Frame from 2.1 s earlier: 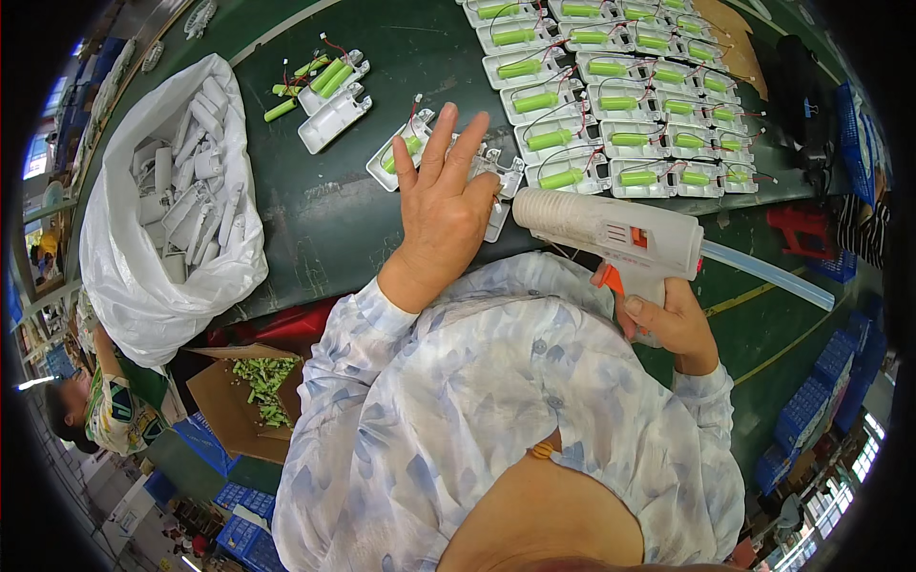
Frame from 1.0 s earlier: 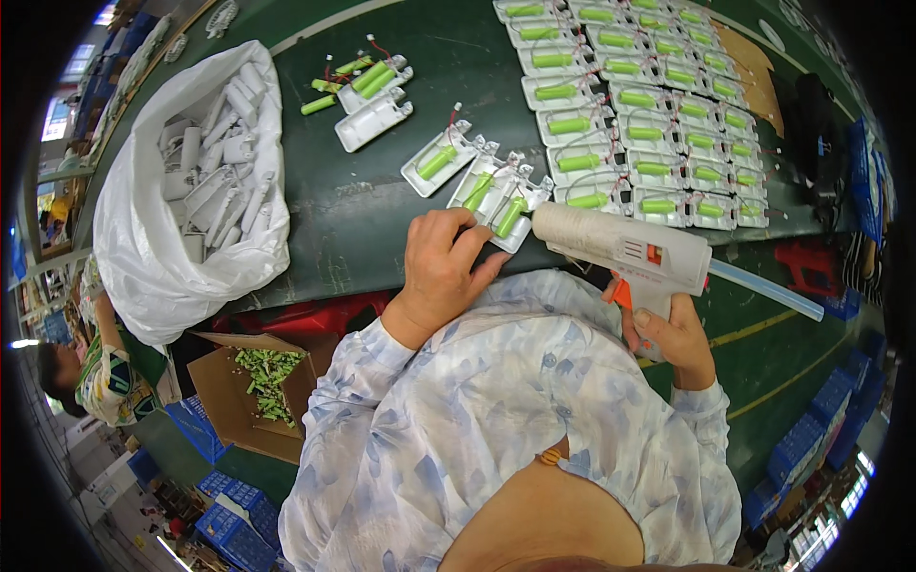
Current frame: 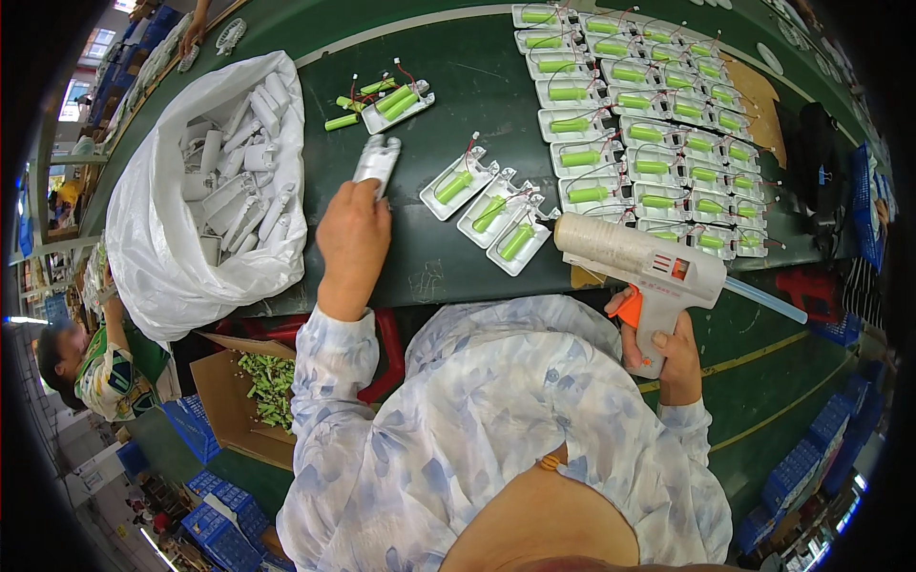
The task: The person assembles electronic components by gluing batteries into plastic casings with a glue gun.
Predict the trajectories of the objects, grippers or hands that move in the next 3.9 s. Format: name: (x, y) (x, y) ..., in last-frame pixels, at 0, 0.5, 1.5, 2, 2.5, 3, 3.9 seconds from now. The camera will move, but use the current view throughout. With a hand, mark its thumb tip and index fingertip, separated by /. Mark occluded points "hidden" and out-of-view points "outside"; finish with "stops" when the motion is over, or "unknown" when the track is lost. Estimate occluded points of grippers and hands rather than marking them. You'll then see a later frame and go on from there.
white hot glue gun with orange trigger: (655, 272) (656, 275) (653, 271) (654, 271) (659, 271) (654, 262) (646, 250)
white casing with green battery: (455, 187) (455, 187) (460, 184) (470, 175) (465, 124) (465, 63) (469, 22)
white casing with green battery: (491, 212) (491, 212) (491, 207) (498, 203) (487, 156) (477, 87) (475, 47)
white casing with green battery: (518, 242) (518, 242) (518, 240) (521, 240) (505, 192) (492, 111) (481, 74)
white plastic casing: (375, 167) (351, 189) stops
left hand: (378, 199)/(375, 182) (508, 277)/(468, 221) (483, 250)/(477, 232) (481, 239)/(478, 231) (457, 186)/(459, 178) (446, 105)/(447, 103) (434, 66)/(428, 38)
right hand: (661, 335)/(625, 294) (659, 340)/(626, 295) (656, 338)/(624, 292) (657, 337)/(624, 291) (657, 337)/(627, 287) (653, 330)/(622, 281) (645, 319)/(611, 271)

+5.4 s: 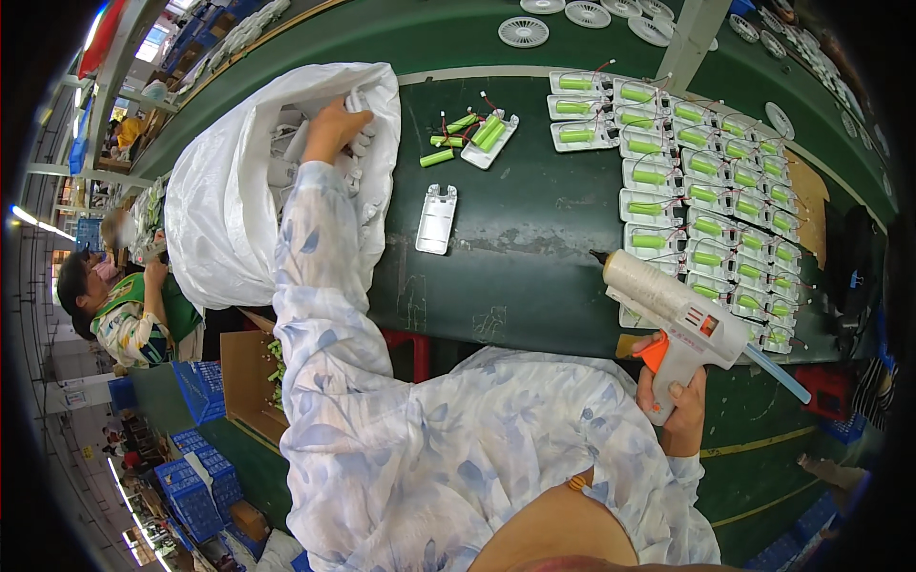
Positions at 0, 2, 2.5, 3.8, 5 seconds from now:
white hot glue gun with orange trigger: (687, 323) (694, 301) (664, 292) (693, 298) (687, 290)
white plastic casing: hidden (488, 211) (543, 261) stops
white plastic casing: hidden (538, 249) (551, 270) (573, 279) (573, 279)
left hand: (372, 115)/(348, 110) (543, 280)/(531, 252) (532, 301)/(525, 296) (508, 275)/(513, 261) (538, 189)/(530, 177)
right hand: (675, 386)/(656, 336) (682, 367)/(654, 318) (643, 355)/(634, 335) (678, 362)/(658, 313) (673, 360)/(650, 307)

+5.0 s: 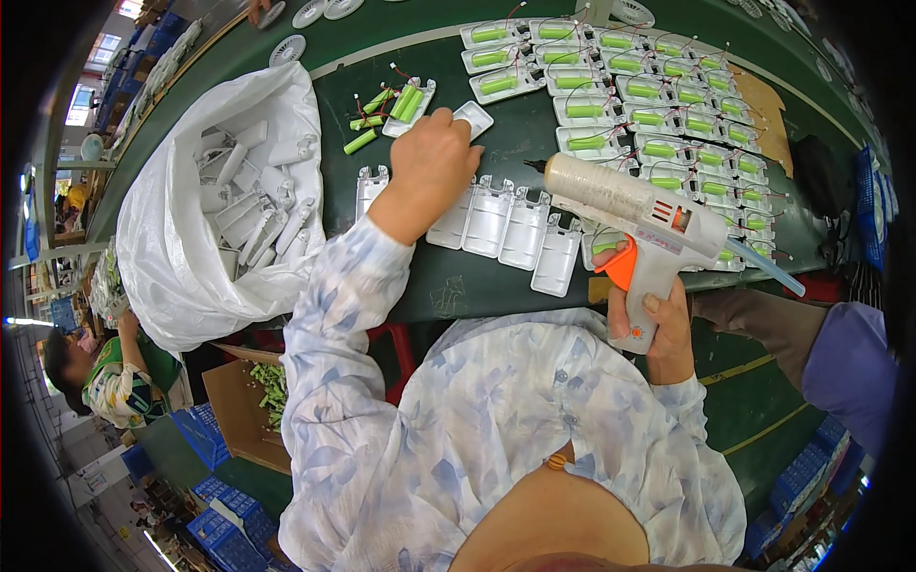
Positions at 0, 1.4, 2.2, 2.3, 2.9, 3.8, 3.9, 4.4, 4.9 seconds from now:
white hot glue gun with orange trigger: (653, 219) (692, 209) (690, 216) (693, 218) (680, 212) (678, 211) (675, 212) (689, 198) (687, 172)
white plastic casing: (371, 193) (388, 177) (516, 110) (519, 111) (516, 103) (505, 104) stops
white plastic casing: (464, 124) (418, 197) (521, 139) (524, 141) (518, 128) (512, 134) stops
white plastic casing: (451, 217) (451, 211) (533, 169) (535, 171) (526, 154) (527, 169) stops
white plastic casing: (488, 219) (488, 219) (488, 219) (488, 219) (488, 219) (481, 227) (487, 229) (535, 194) (538, 210)
white plastic casing: (524, 230) (524, 230) (524, 230) (524, 230) (524, 230) (508, 265) (511, 271) (552, 237) (540, 248)
white plastic casing: (557, 257) (557, 257) (557, 257) (557, 257) (557, 257) (517, 307) (514, 312) (552, 275) (548, 285)
left hand: (472, 147)/(461, 137) (434, 222)/(414, 201) (502, 157)/(496, 144) (502, 157)/(497, 144) (500, 147)/(504, 133) (490, 293)/(509, 278) (493, 296)/(512, 285) (534, 259)/(545, 241) (530, 197)/(517, 136)
right hand: (653, 297)/(617, 245) (674, 293)/(645, 224) (674, 294)/(653, 234) (675, 294)/(655, 234) (669, 288)/(645, 231) (669, 292)/(640, 233) (665, 292)/(638, 234) (679, 283)/(648, 218) (670, 262)/(647, 192)

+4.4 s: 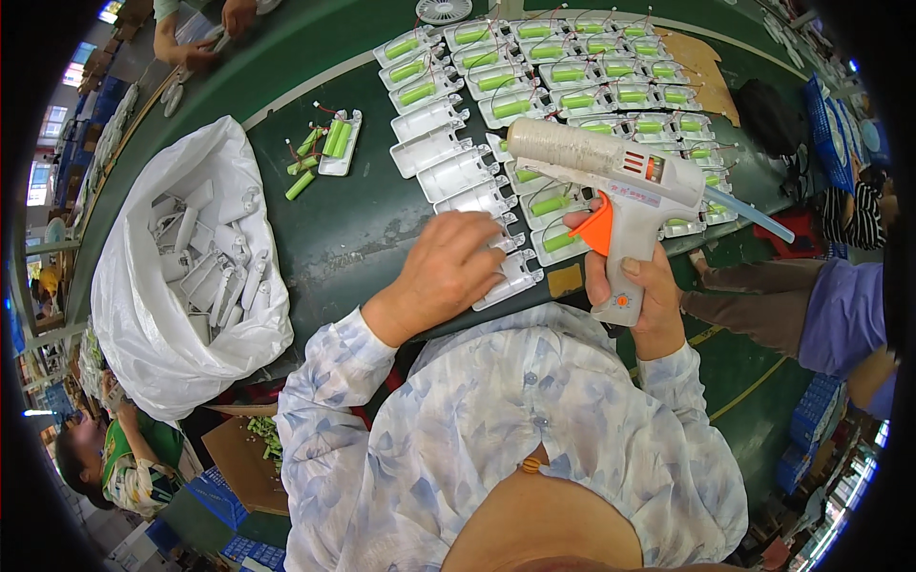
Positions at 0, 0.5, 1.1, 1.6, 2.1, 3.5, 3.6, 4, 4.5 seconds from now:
white hot glue gun with orange trigger: (627, 173) (619, 149) (599, 108) (539, 111) (571, 108) (550, 113) stops
white plastic casing: (339, 143) (339, 143) (339, 143) (339, 143) (373, 171) (358, 183) stops
green battery with wires: hidden hidden hidden hidden hidden (347, 226) (347, 226) (351, 224) (327, 218)
green battery with wires: hidden hidden hidden hidden hidden (336, 212) (326, 221) (334, 229) (320, 237)
left hand: (486, 269)/(493, 248) (471, 207)/(447, 150) (358, 161)/(349, 151) (320, 153)/(312, 147) (319, 191)/(320, 178) (312, 206)/(298, 192) (301, 205)/(288, 191) (310, 211)/(309, 202) (279, 203)/(286, 198)
right hand: (632, 261)/(591, 202) (619, 244)/(584, 178) (602, 202)/(569, 155) (531, 192)/(520, 171) (576, 189)/(555, 159) (569, 193)/(541, 159) stops

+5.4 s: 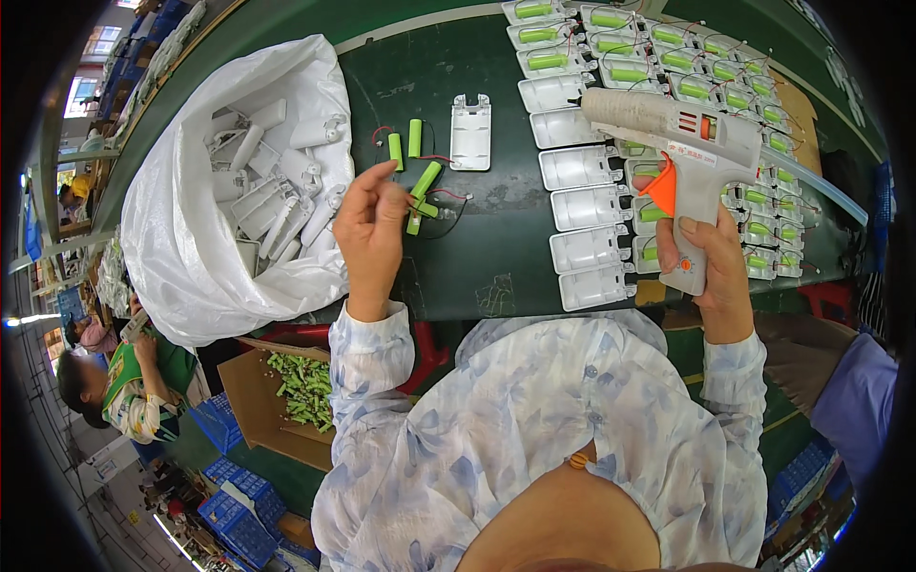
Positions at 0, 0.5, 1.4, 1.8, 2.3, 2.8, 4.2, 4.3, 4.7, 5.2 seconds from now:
white hot glue gun with orange trigger: (687, 137) (690, 139) (683, 142) (686, 130) (662, 111) (681, 108) (640, 102) (648, 102) (664, 104) (671, 116)
green battery with wires: (424, 209) (429, 208) (433, 200) hidden hidden hidden hidden hidden (525, 72) (534, 78)
green battery with wires: (426, 179) (424, 173) (415, 203) (463, 197) stops
left hand: (395, 183)/(395, 167) (385, 206)/(374, 203) (400, 157)/(403, 149) (489, 218)/(501, 213) (480, 239)/(473, 189) (466, 221)/(473, 199) (501, 232)/(497, 228) (496, 224)/(494, 219) (527, 60)/(527, 54) (566, 86)/(569, 76)
right hand: (686, 220)/(662, 171) (691, 222)/(666, 173) (687, 230)/(661, 174) (689, 214)/(663, 170) (653, 190)/(638, 167) (662, 192)/(638, 159) (653, 180)/(632, 166) (656, 179)/(637, 169) (666, 184)/(639, 159) (672, 195)/(643, 169)

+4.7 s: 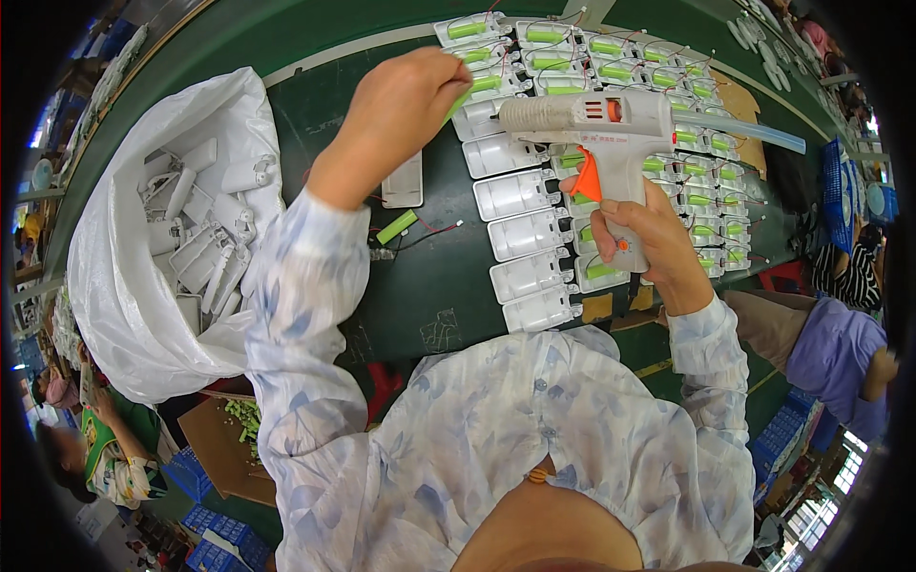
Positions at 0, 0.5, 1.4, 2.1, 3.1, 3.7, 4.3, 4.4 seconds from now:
white hot glue gun with orange trigger: (604, 124) (612, 136) (612, 133) (606, 166) (627, 183) (626, 166) (638, 178) (631, 174)
green battery with wires: (458, 100) (468, 107) (488, 121) stops
green battery with wires: (396, 226) (396, 226) (405, 221) (437, 266) hidden (500, 155) stops
left hand: (461, 87)/(461, 80) (501, 108)/(504, 97) (397, 241)/(394, 228) (440, 262)/(436, 240) (512, 147)/(518, 139) (398, 227)/(390, 221) (343, 196)/(336, 190) (336, 178)/(329, 164)
right hand: (607, 206)/(579, 181) (614, 216)/(583, 191) (613, 208)/(592, 199) (614, 249)/(590, 222) (628, 266)/(602, 228) (619, 251)/(594, 228) (629, 261)/(605, 224) (630, 261)/(604, 215)

